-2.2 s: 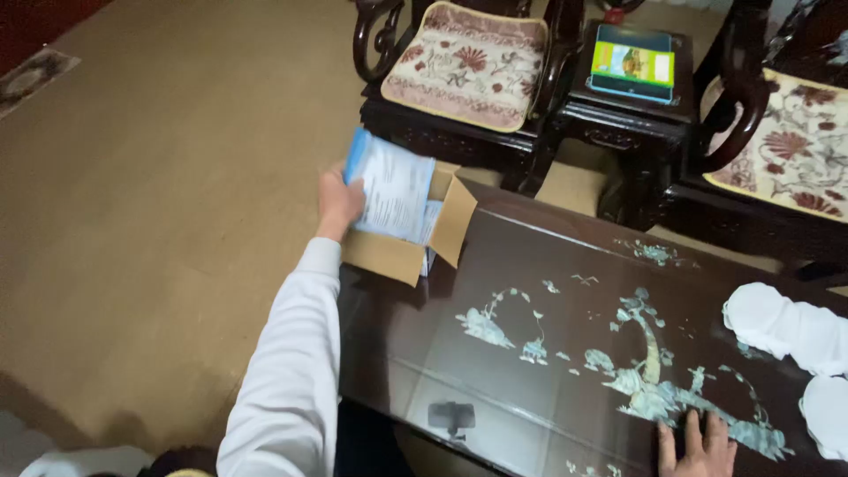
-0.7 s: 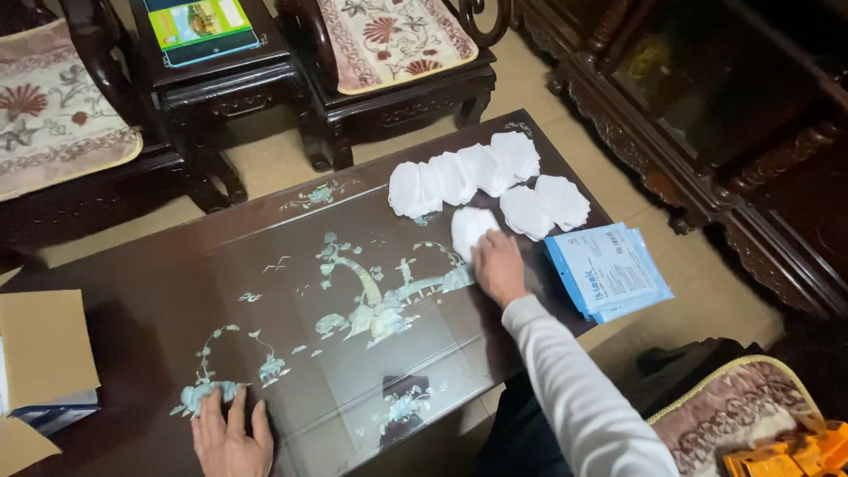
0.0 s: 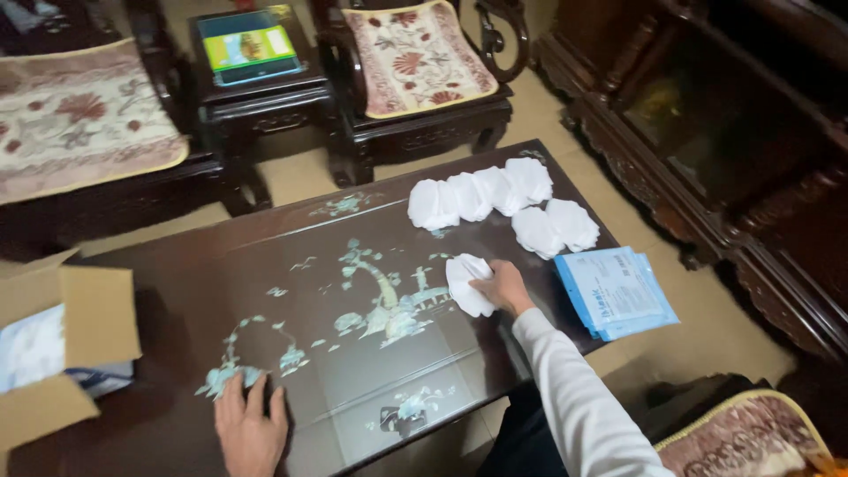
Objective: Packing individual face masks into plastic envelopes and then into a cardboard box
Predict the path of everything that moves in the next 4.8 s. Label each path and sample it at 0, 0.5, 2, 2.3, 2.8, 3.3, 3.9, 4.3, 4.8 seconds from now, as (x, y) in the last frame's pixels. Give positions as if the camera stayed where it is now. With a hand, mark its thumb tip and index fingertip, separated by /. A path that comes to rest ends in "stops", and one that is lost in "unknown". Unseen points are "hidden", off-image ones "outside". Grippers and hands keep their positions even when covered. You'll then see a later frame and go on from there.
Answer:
stack of white face masks: (470, 284) (324, 348) (163, 412) stops
white folded face mask: hidden hidden (284, 365) (338, 344) (335, 337) (341, 359) stops
blue and white plastic envelope: (617, 289) (617, 289) (617, 289) (617, 289) (617, 289) (617, 289) (610, 289) (602, 277) (446, 307)
left hand: (278, 392)/(263, 376) (321, 365)/(302, 360) (259, 381)/(257, 382) (325, 349)/(331, 354) (339, 361)/(340, 357) (308, 350)/(328, 345) (335, 357)/(332, 351) stops
right hand: (472, 283)/(488, 282) (342, 355)/(356, 337) (389, 324)/(393, 309) (349, 345)/(350, 349) (351, 351)/(350, 353) (358, 347)/(364, 334) (555, 310)/(582, 287) (581, 301)/(586, 284) (404, 336)/(415, 310)

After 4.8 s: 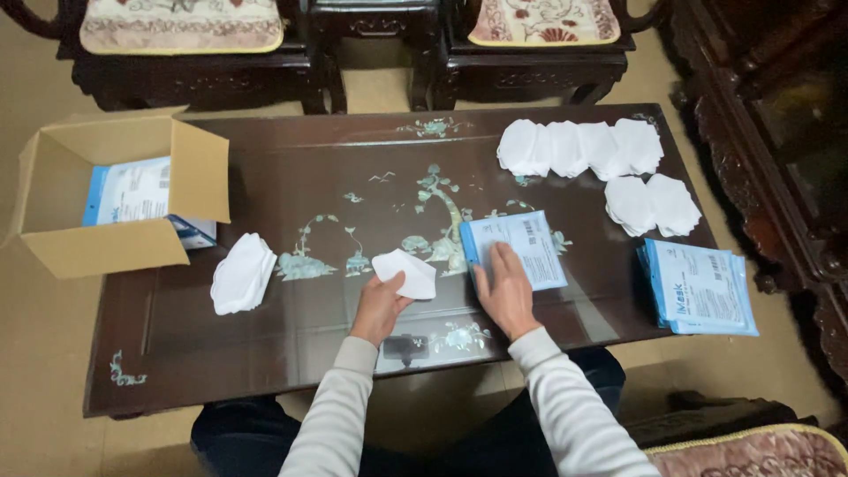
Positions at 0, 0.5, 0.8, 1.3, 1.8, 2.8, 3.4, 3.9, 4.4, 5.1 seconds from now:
white folded face mask: (405, 274) (406, 275) (424, 286) (406, 282) (424, 266) hidden hidden hidden hidden hidden
blue and white plastic envelope: (514, 253) (513, 253) (467, 256) (440, 272) (443, 266) (441, 268) (469, 262) (531, 253) stops
left hand: (403, 270)/(399, 268) (396, 267)/(401, 269) (426, 277)/(424, 280) (402, 269)/(403, 271) (443, 267)/(436, 270) (428, 272)/(427, 282) (373, 281)/(371, 275) (298, 266)/(293, 260) (244, 289)/(213, 275) (232, 280)/(232, 278)
right hand: (474, 267)/(491, 246) (481, 264)/(487, 262) (449, 283)/(450, 281) (436, 269)/(446, 247) (440, 273)/(447, 243) (434, 276)/(438, 248) (448, 269)/(461, 242) (510, 253)/(522, 234) (511, 256)/(521, 237) (508, 258)/(523, 241)

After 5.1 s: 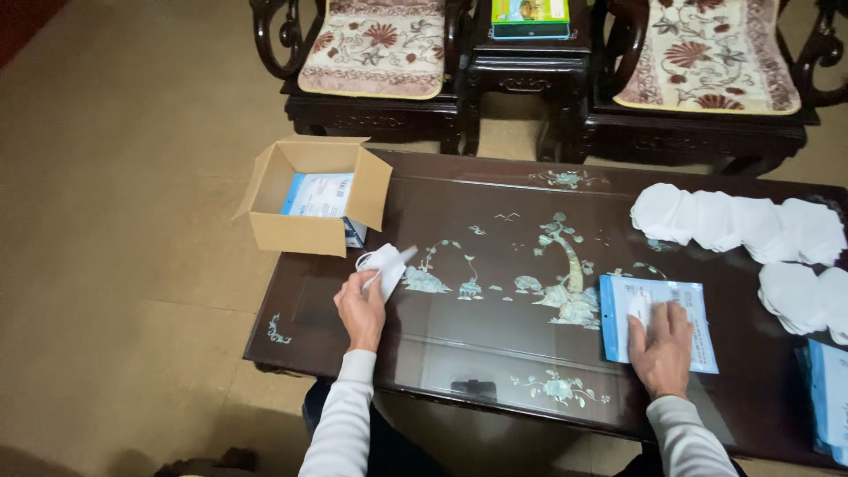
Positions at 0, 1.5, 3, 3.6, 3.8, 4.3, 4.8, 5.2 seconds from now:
blue and white plastic envelope: (657, 323) (657, 323) (597, 307) (550, 314) stops
white folded face mask: (391, 265) (517, 298) (532, 326) (512, 317) (521, 315) (533, 307) hidden hidden
left hand: (376, 279)/(377, 278) (511, 312)/(511, 308) (530, 313)/(529, 314) (505, 302)/(507, 307) (519, 288)/(527, 305) (541, 316)/(525, 318) (534, 312)/(529, 321) (534, 315)/(524, 319)
right hand: (632, 321)/(651, 309) (527, 309)/(527, 311) (568, 324)/(572, 323) (542, 313)/(552, 305) (551, 316)/(563, 290) (547, 316)/(560, 289) (546, 316)/(557, 290) (543, 319)/(552, 295)

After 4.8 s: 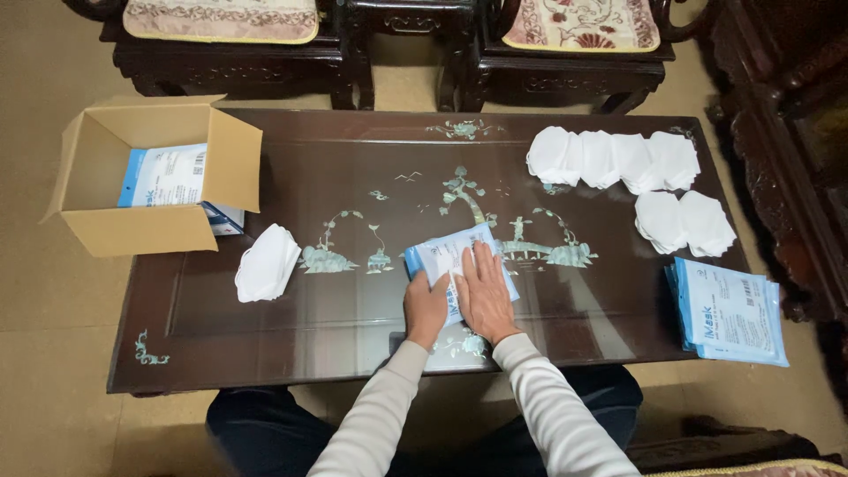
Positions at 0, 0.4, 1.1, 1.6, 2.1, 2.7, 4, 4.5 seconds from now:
blue and white plastic envelope: (461, 272) (461, 276) (550, 260) stops
white folded face mask: hidden hidden hidden (265, 258) (266, 256) (366, 254) (416, 250) (419, 280)
left hand: (444, 275)/(440, 285) (446, 277)/(437, 282) (381, 271)/(381, 266) (269, 279)/(236, 270) (272, 279)/(237, 273) (345, 266)/(339, 276) (414, 269)/(414, 269) (396, 256)/(405, 253)
right hand: (456, 277)/(464, 248) (454, 281)/(460, 254) (539, 265)/(548, 244) (534, 264)/(542, 243) (533, 262)/(544, 240) (533, 260)/(544, 241) (425, 268)/(425, 271) (433, 270)/(436, 260)

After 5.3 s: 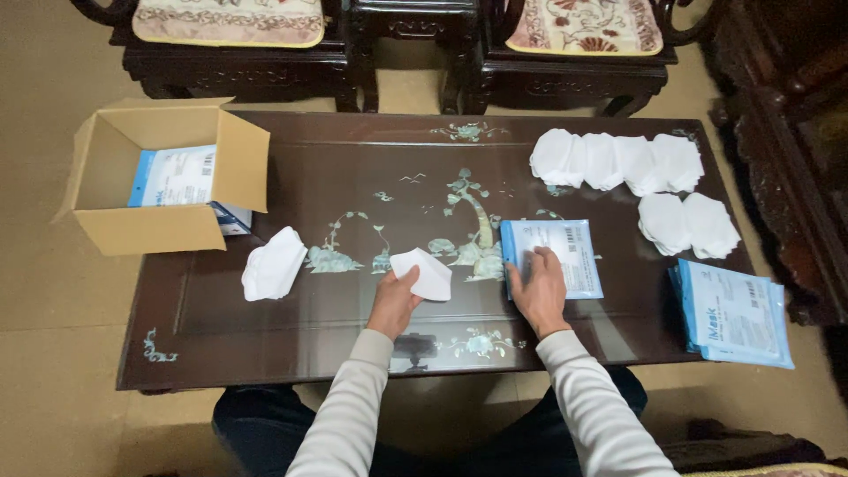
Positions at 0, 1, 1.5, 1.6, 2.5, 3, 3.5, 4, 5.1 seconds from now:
blue and white plastic envelope: (551, 260) (461, 280) (462, 278) (462, 277) (465, 277) (463, 278) (508, 269) (556, 263) (555, 261)
white folded face mask: (423, 274) (420, 285) (441, 269) (442, 268) hidden hidden hidden hidden hidden
left hand: (420, 265)/(416, 263) (417, 271)/(417, 272) (458, 274)/(446, 274) (459, 277)/(447, 277) (448, 280)/(445, 283) (448, 281)/(443, 289) (383, 275)/(378, 264) (365, 269)/(362, 262) (351, 268)/(346, 269)
right hand: (509, 268)/(527, 255) (455, 277)/(460, 275) (463, 279)/(476, 250) (464, 279)/(475, 251) (457, 283)/(465, 254) (455, 283)/(462, 255) (492, 273)/(505, 247) (545, 266)/(552, 244) (544, 262)/(551, 243)

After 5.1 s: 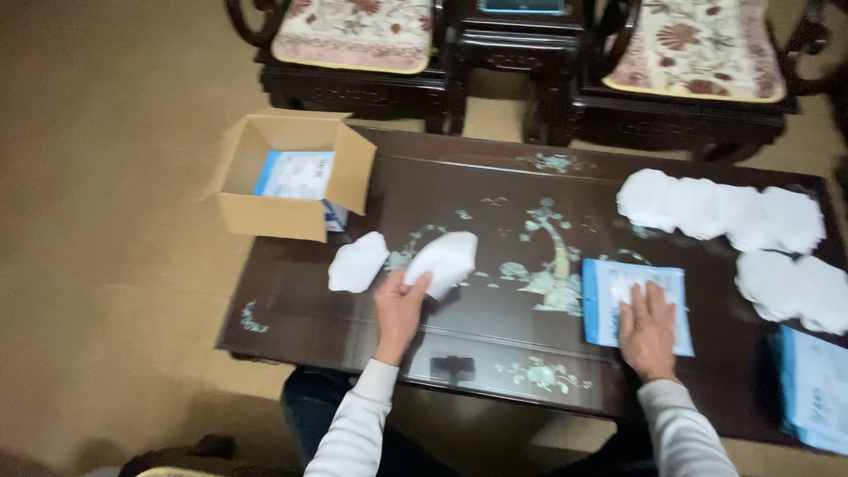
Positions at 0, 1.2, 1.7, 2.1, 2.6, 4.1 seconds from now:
blue and white plastic envelope: (636, 307) (636, 307) (636, 307) (636, 307) (636, 307) (535, 302)
white folded face mask: (441, 262) (497, 271) (498, 268) (495, 287) (487, 291) (494, 309)
left hand: (431, 276)/(426, 277) (490, 281)/(488, 284) (491, 287)/(490, 286) (491, 293)/(493, 288) (490, 278)/(486, 280) (487, 293)/(490, 300)
right hand: (623, 304)/(633, 286) (502, 287)/(500, 290) (502, 285)/(501, 289) (509, 290)/(503, 286) (507, 285)/(512, 278) (529, 304)/(540, 292)

